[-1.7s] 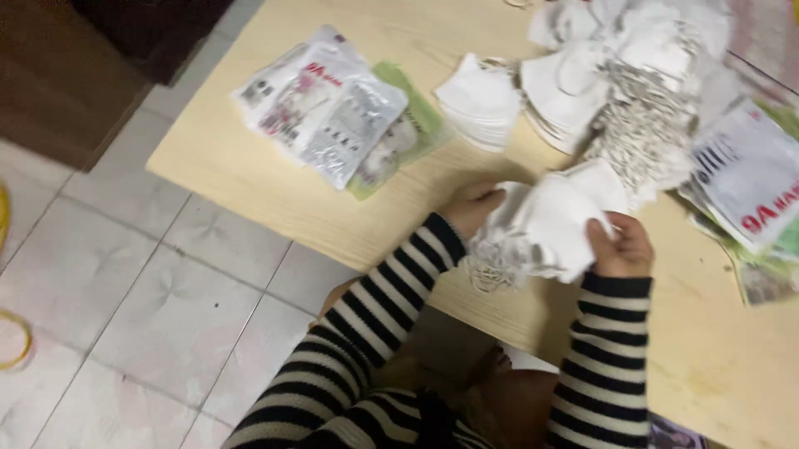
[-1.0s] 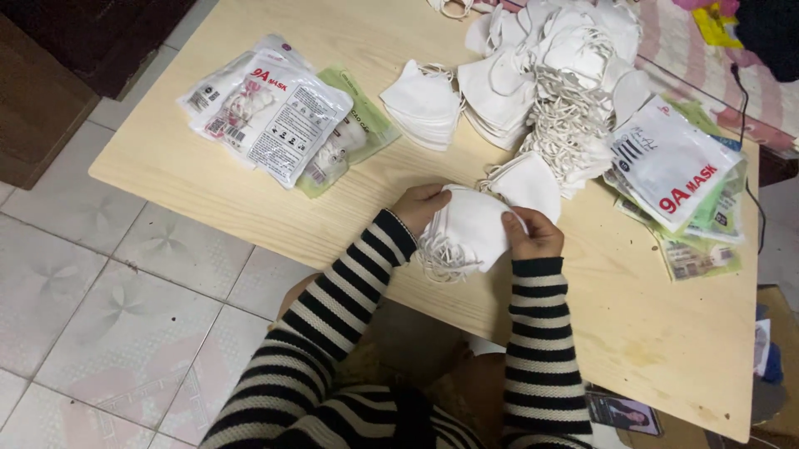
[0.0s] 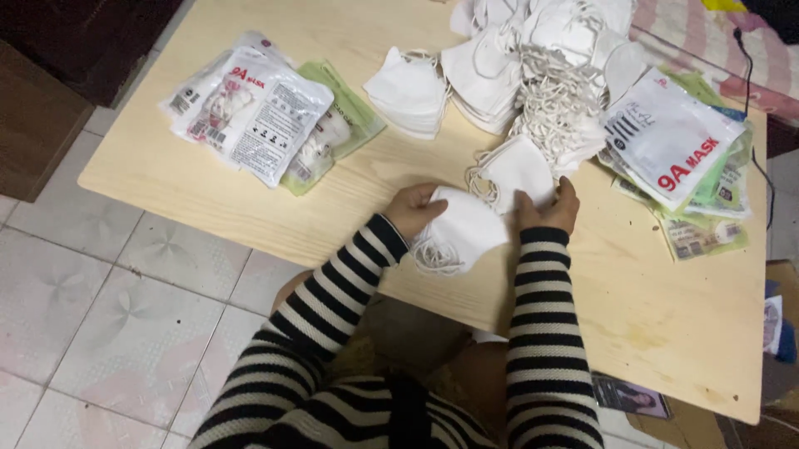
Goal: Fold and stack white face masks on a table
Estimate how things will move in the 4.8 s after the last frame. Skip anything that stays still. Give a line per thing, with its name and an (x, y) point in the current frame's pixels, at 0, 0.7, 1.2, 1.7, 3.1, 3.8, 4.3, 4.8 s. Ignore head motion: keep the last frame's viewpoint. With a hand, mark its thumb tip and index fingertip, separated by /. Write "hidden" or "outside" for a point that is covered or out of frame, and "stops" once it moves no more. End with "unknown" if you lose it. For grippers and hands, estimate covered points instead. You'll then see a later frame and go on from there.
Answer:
white face mask: (516, 172) (525, 179) (470, 224) (470, 222) hidden hidden hidden hidden
white face mask: hidden hidden (533, 172) (525, 179) (477, 215) (467, 218) hidden hidden
white face mask: hidden hidden hidden hidden (516, 174) (516, 174) (514, 178) (526, 188)
left hand: (448, 201)/(449, 190) (438, 212)/(456, 206) (455, 197)/(454, 206) (448, 201)/(448, 194) (440, 184)/(449, 183) (448, 193)/(451, 184) (448, 192)/(456, 185) (443, 199)/(445, 194)
right hand: (523, 196)/(566, 179) (563, 181)/(569, 178) (494, 210)/(499, 204) (541, 200)/(568, 184) (512, 202)/(515, 200) (497, 205)/(500, 202) (526, 197)/(556, 180) (565, 185)/(572, 182)

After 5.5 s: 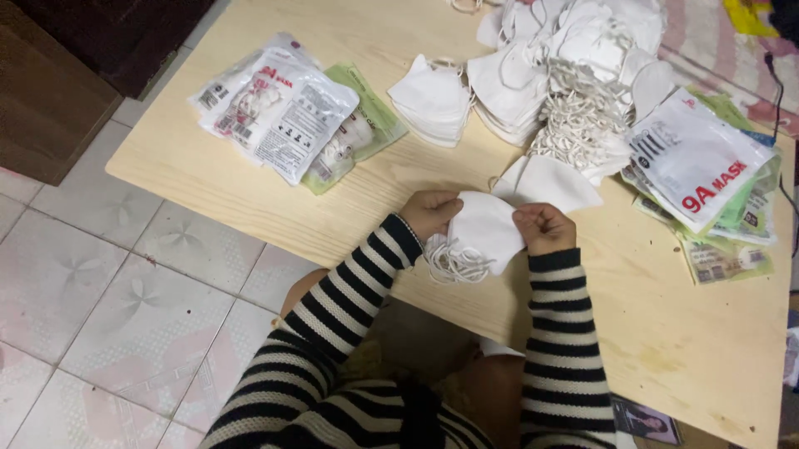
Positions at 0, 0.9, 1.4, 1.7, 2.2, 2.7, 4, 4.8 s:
stack of white face masks: (476, 237) (477, 241) (482, 239) (483, 240) (478, 241) (475, 234) (554, 179) (554, 179)
white face mask: (556, 183) (557, 197) (491, 229) (491, 231) hidden hidden hidden hidden
white face mask: hidden hidden (529, 183) (530, 188) (567, 188) (484, 220) hidden hidden
right hand: (522, 213)/(521, 209) (592, 211)/(598, 210) (523, 225)/(525, 222) (547, 209)/(583, 195) (594, 201)/(601, 201) (531, 201)/(543, 197) (561, 193)/(576, 178) (496, 204)/(494, 201)

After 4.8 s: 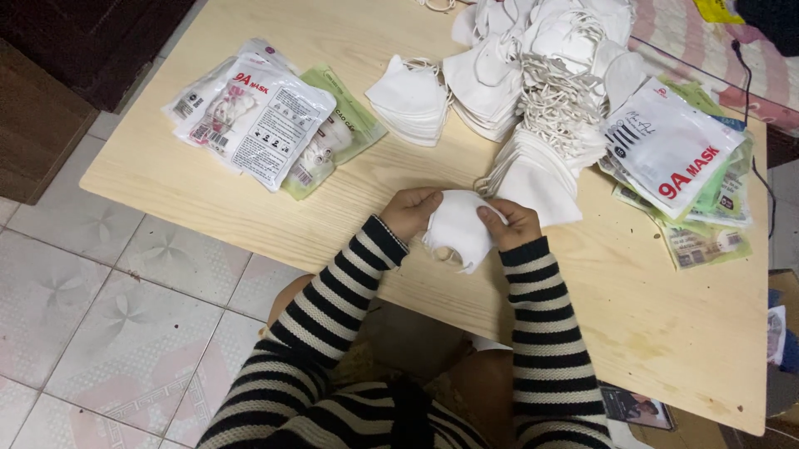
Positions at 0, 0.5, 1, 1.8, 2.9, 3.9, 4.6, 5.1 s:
white face mask: hidden hidden (541, 178) (526, 205) (462, 227) hidden hidden hidden
right hand: (479, 204)/(476, 202) (460, 214)/(479, 187) (510, 194)/(515, 188) (561, 197)/(566, 198) (530, 202)/(544, 188) (479, 217)/(488, 208) (532, 202)/(552, 185) (535, 206)/(542, 204)

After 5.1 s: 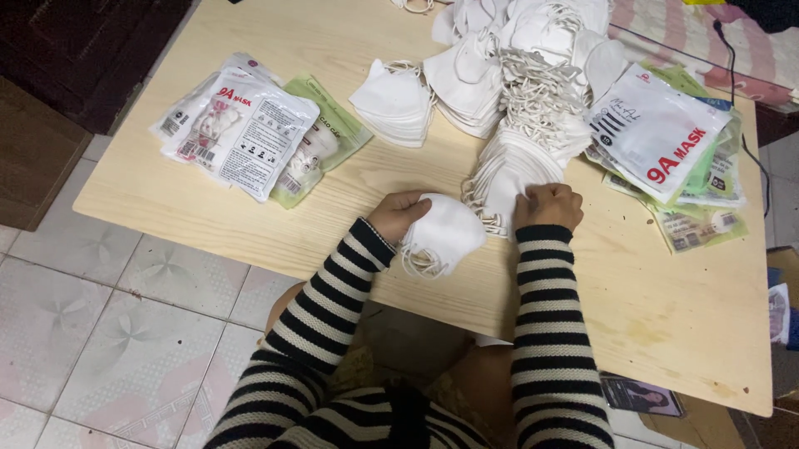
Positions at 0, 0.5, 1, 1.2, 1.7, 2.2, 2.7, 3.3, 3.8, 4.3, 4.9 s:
white face mask: (509, 191) (465, 226) (443, 228) hidden hidden hidden hidden hidden hidden hidden hidden
white face mask: hidden hidden hidden hidden (505, 191) (504, 190) (505, 190) (507, 193) (449, 231) (446, 230) hidden
left hand: (434, 198)/(442, 197) (427, 193)/(435, 193) (436, 199)/(442, 194) (434, 197)/(441, 191) (434, 200)/(441, 191) (434, 200)/(440, 190) (433, 200)/(440, 192) (430, 198)/(436, 191) (435, 197)/(443, 193) (435, 200)/(440, 191) (425, 194)/(427, 186)
right hand: (523, 199)/(530, 197) (473, 218)/(483, 193) (447, 221)/(458, 204) (474, 197)/(491, 189) (511, 199)/(532, 183) (514, 198)/(527, 191) (512, 199)/(531, 181) (533, 181)/(538, 180) (461, 208)/(468, 205) (448, 214)/(457, 208) (508, 200)/(531, 183)

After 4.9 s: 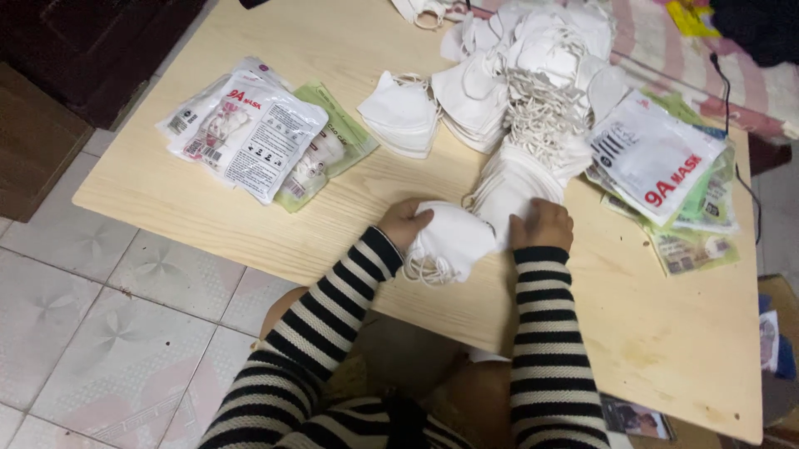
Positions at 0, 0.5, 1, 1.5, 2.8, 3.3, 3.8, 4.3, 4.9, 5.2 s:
small stack of white face masks: (447, 241) (447, 244) (448, 244) (433, 249) (446, 236) stops
white face mask: (512, 206) (506, 208) (518, 215) (488, 240) (453, 230) hidden hidden hidden hidden hidden
white face mask: hidden hidden hidden hidden (525, 207) (470, 231) (462, 230) (463, 227) hidden hidden
left hand: (432, 208)/(434, 200) (431, 218)/(449, 217) (433, 219)/(450, 216) (436, 192)/(449, 209) (430, 203)/(438, 197) (437, 196)/(446, 197) (435, 195)/(444, 197) (434, 194)/(443, 196) (438, 201)/(442, 201) (438, 200)/(441, 199)
right hand: (513, 218)/(536, 202) (513, 217)/(531, 209) (552, 215)/(558, 214) (512, 222)/(518, 204) (561, 204)/(571, 203) (495, 211)/(499, 210) (486, 212)/(494, 207) (493, 209)/(499, 204) (518, 213)/(539, 196) (518, 213)/(544, 195)

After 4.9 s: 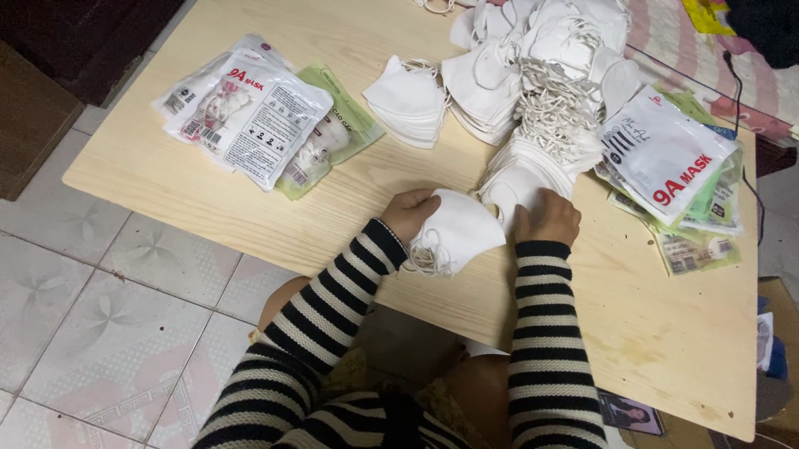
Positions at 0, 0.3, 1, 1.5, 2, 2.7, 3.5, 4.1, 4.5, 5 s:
white face mask: (518, 192) (516, 194) (527, 204) (463, 229) (461, 231) (455, 232) hidden hidden hidden hidden
left hand: (440, 194)/(444, 194) (440, 194)/(442, 192) (434, 194)/(441, 193) (440, 190)/(447, 194) (445, 196)/(451, 199) (446, 200)/(448, 194) (447, 204)/(448, 198) (450, 201)/(452, 193) (438, 211)/(457, 210) (439, 221)/(449, 218)
right hand: (520, 209)/(543, 192) (520, 209)/(548, 192) (566, 196)/(581, 192) (490, 210)/(498, 207) (483, 210)/(492, 207) (483, 211)/(489, 205) (507, 221)/(510, 216) (532, 200)/(551, 188) (539, 197)/(546, 196) (526, 205)/(546, 192)

